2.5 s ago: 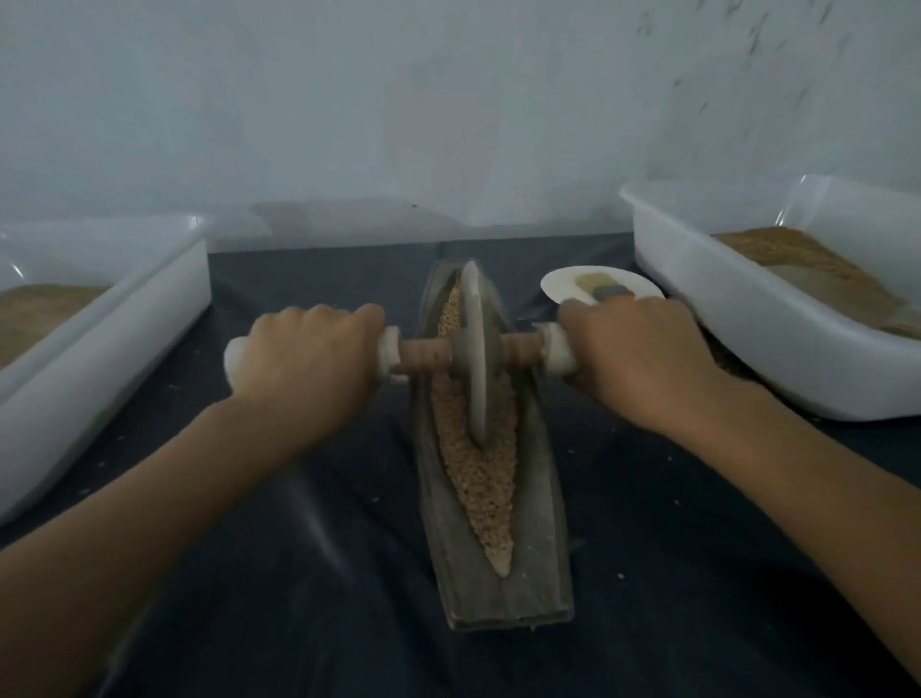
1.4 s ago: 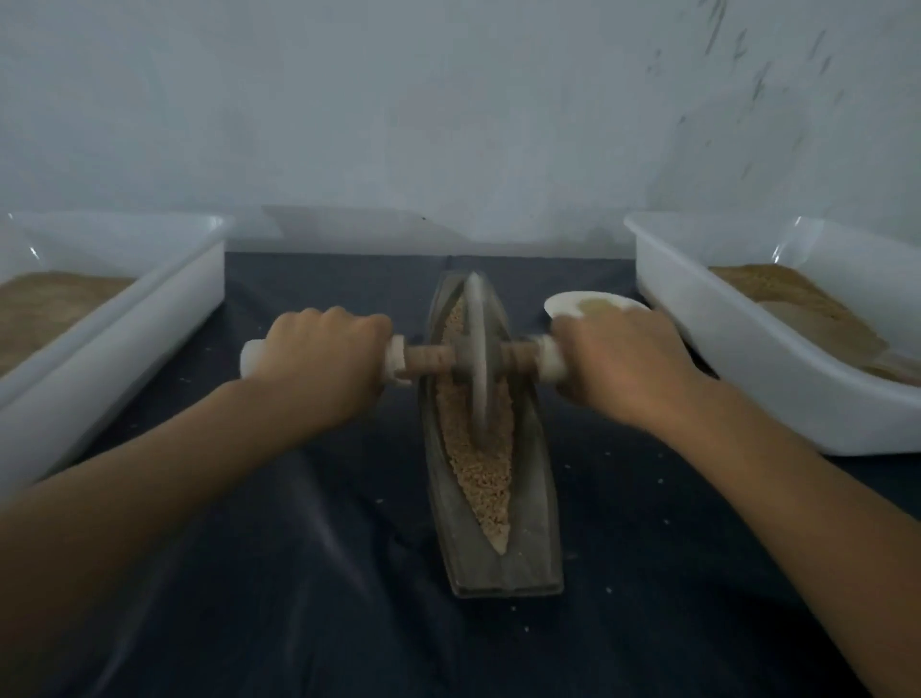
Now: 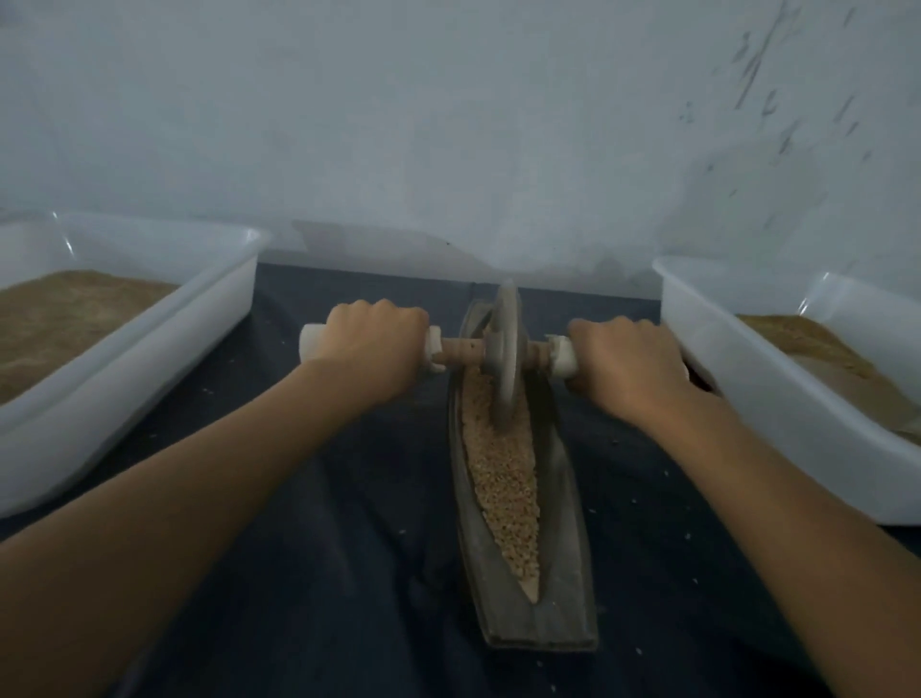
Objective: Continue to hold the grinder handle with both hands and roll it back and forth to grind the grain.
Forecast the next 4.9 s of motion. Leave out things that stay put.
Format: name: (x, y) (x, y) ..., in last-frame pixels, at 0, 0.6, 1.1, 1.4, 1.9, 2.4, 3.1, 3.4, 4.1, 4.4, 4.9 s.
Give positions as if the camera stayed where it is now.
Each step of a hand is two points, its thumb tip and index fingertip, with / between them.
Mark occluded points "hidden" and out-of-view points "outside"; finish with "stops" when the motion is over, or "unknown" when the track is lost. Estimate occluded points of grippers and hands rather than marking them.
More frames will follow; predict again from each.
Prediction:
metal grinding wheel with handles: (504, 353) (499, 365) (535, 461) (508, 353) (524, 447) (498, 367) (494, 348) (523, 464) (529, 443) (503, 382) (536, 456)
left hand: (420, 359)/(413, 337) (420, 368)/(408, 355) (376, 477)/(391, 426) (423, 349)/(419, 333) (404, 429)/(390, 411) (418, 378)/(410, 361) (420, 357)/(408, 342) (384, 486)/(374, 437) (389, 460)/(392, 418) (417, 386)/(403, 371) (403, 438)/(390, 413)
right hand: (564, 368)/(577, 352) (561, 373)/(572, 353) (590, 496)/(623, 466) (561, 377)/(576, 358) (592, 478)/(614, 448) (576, 383)/(580, 364) (587, 355)/(596, 343) (637, 518)/(656, 478) (617, 477)/(646, 457) (586, 399)/(602, 381) (622, 502)/(647, 477)

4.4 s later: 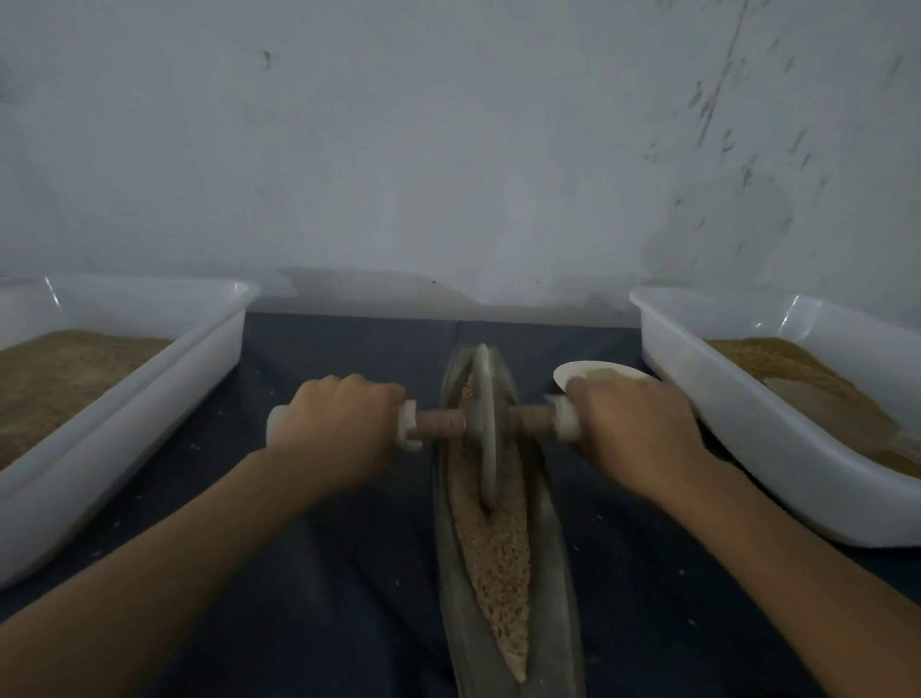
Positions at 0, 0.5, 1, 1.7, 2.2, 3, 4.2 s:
metal grinding wheel with handles: (488, 423) (522, 499) (496, 397) (489, 385) (500, 453) (490, 441) (502, 454)
left hand: (403, 431)/(389, 417) (390, 487)/(375, 464) (409, 396)/(402, 377) (407, 386)/(401, 369) (401, 444)/(392, 424) (392, 450)/(377, 434) (393, 441)/(391, 428)
right hand: (572, 435)/(585, 417) (612, 540)/(633, 514) (558, 416)/(571, 406) (553, 397)/(564, 384) (585, 480)/(604, 460) (585, 455)/(598, 435) (608, 498)/(621, 471)

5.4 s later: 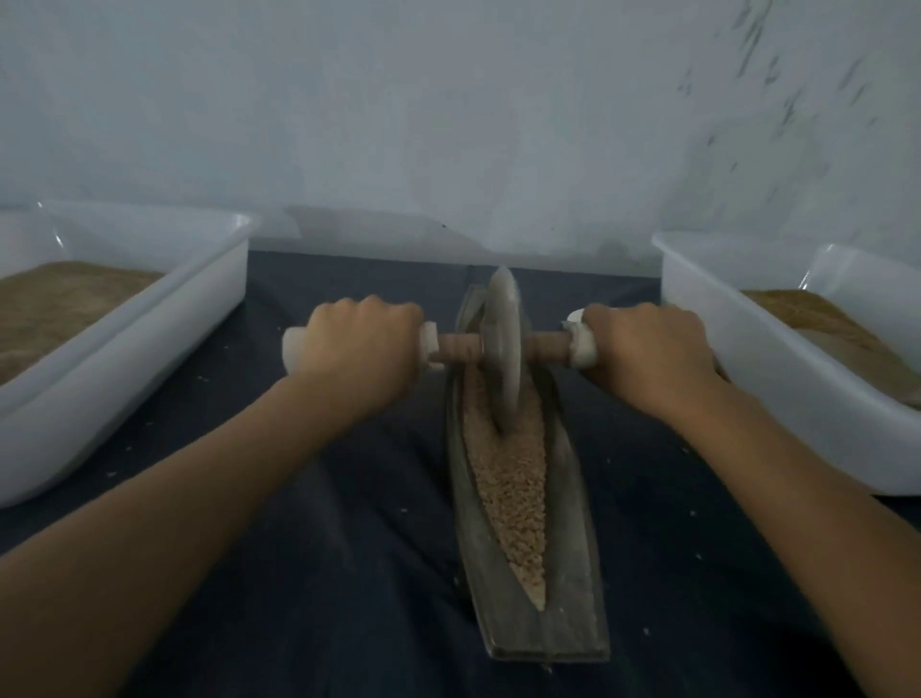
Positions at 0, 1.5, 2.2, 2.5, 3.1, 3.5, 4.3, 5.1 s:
metal grinding wheel with handles: (502, 347) (506, 365) (519, 382) (509, 338) (491, 332) (532, 440) (532, 430) (518, 441)
left hand: (415, 346)/(405, 337) (413, 359)/(403, 348) (418, 362)/(412, 348) (424, 320)/(422, 306) (416, 335)/(406, 328) (376, 459)/(394, 420) (376, 435)/(384, 416) (377, 469)/(373, 443)
right hand: (579, 353)/(598, 340) (594, 386)/(614, 366) (598, 412)/(624, 394) (584, 360)/(596, 353) (576, 335)/(586, 315) (649, 518)/(652, 448) (662, 496)/(678, 452) (673, 495)/(677, 454)

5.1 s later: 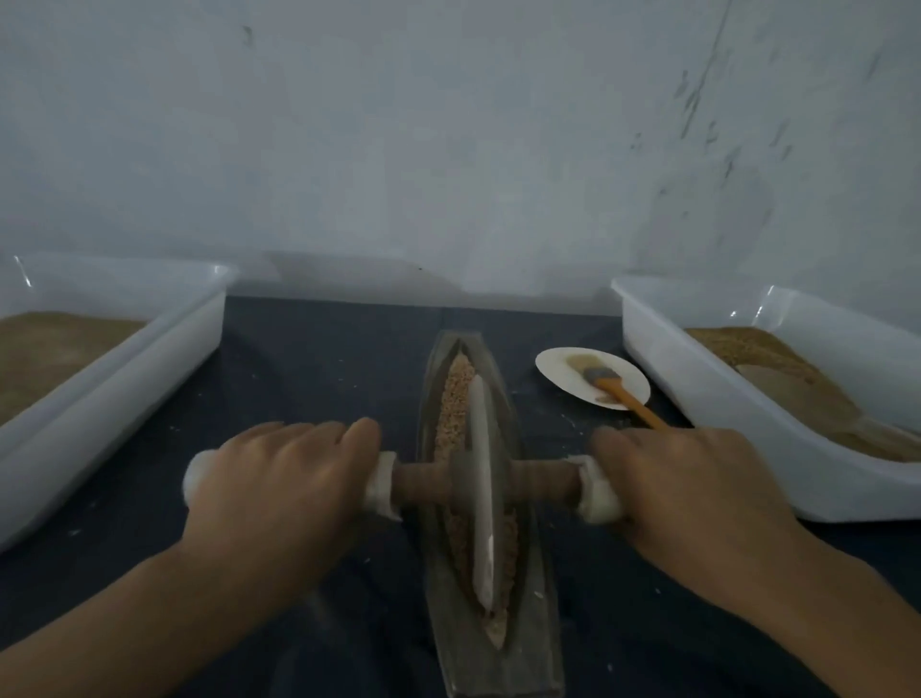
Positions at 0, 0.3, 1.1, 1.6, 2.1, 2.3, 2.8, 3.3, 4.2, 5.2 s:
metal grinding wheel with handles: (482, 485) (463, 383) (462, 378) (485, 491) (487, 406) (478, 492) (487, 378) (479, 429) (476, 377) (480, 410)
left hand: (347, 517)/(342, 492) (389, 387)/(378, 380) (389, 374)/(379, 367) (385, 488)/(360, 460) (390, 405)/(391, 384) (393, 518)/(368, 482) (410, 362)/(407, 345) (400, 424)/(389, 405) (403, 366)/(402, 354) (390, 411)/(390, 391)
right hand: (631, 533)/(629, 493) (537, 390)/(550, 370) (538, 386)/(546, 367) (613, 552)/(611, 503) (552, 429)/(556, 411) (619, 537)/(614, 494) (538, 398)/(549, 389) (555, 438)/(561, 420) (542, 394)/(548, 374) (550, 435)/(564, 417)

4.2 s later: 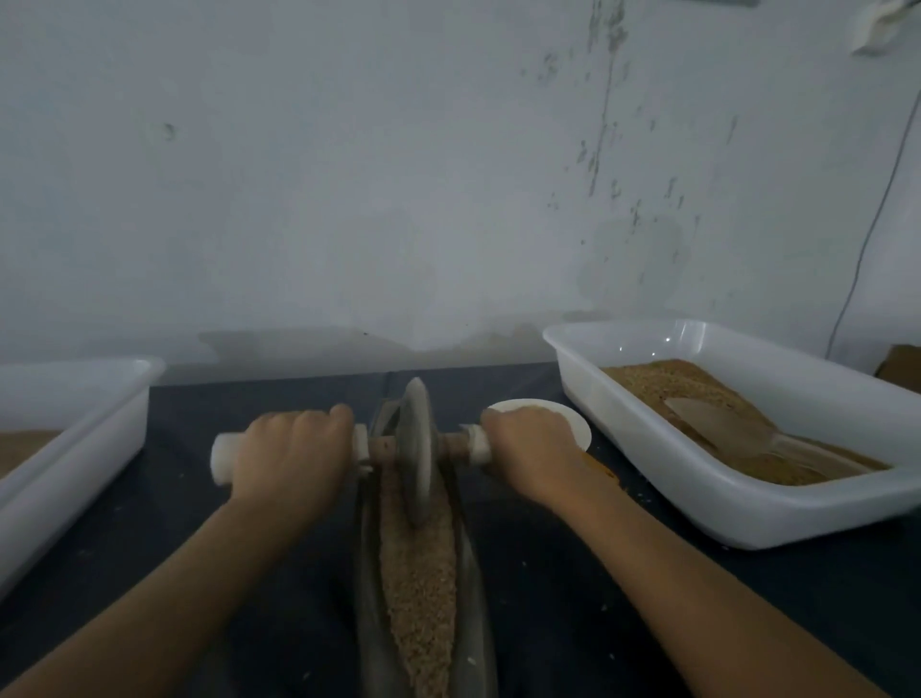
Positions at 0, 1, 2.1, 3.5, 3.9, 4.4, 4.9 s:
metal grinding wheel with handles: (416, 448) (421, 484) (410, 531) (433, 570) (399, 435) (427, 528) (403, 497)
left hand: (340, 447)/(335, 436) (327, 499)/(323, 479) (312, 559)/(295, 543) (285, 657)/(290, 591) (330, 457)/(318, 450) (306, 554)/(300, 524) (311, 516)/(296, 502)
right hand: (485, 455)/(489, 434) (495, 498)/(506, 478) (532, 539)/(530, 512) (568, 598)/(556, 560) (476, 434)/(479, 415) (536, 573)/(534, 532) (510, 507)/(511, 481)

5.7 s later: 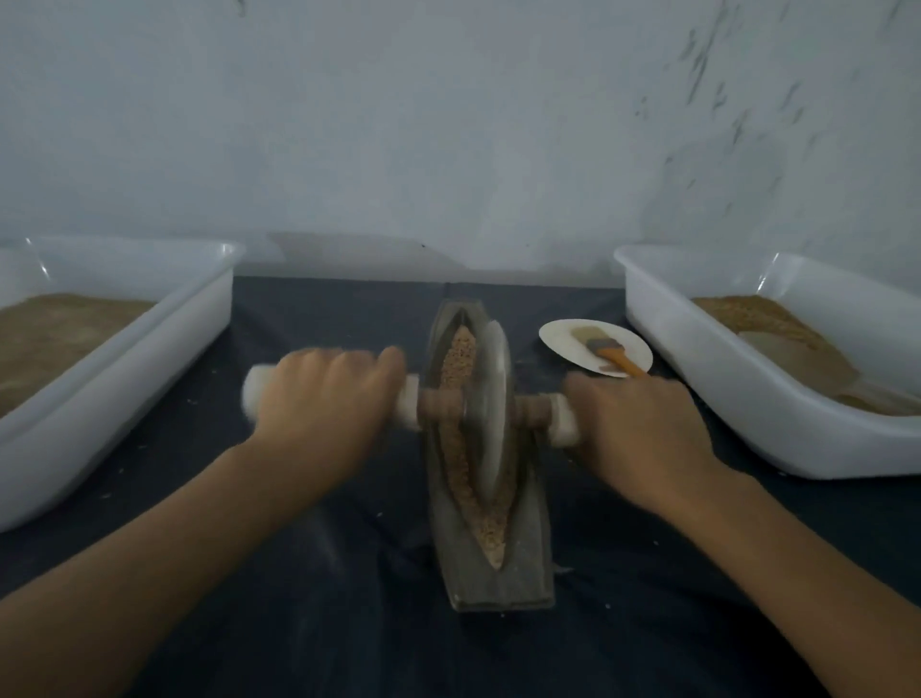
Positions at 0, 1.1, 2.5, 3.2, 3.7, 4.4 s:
metal grinding wheel with handles: (489, 409) (477, 391) (491, 439) (495, 420) (477, 349) (474, 338)
left hand: (370, 418)/(376, 393) (389, 389)/(378, 379) (341, 487)/(356, 439) (364, 437)/(368, 406) (399, 342)/(392, 330) (398, 335)/(393, 322)
right hand: (572, 457)/(586, 421) (546, 403)/(557, 380) (571, 489)/(579, 440) (559, 467)/(573, 426) (518, 358)/(538, 348) (513, 346)/(533, 332)

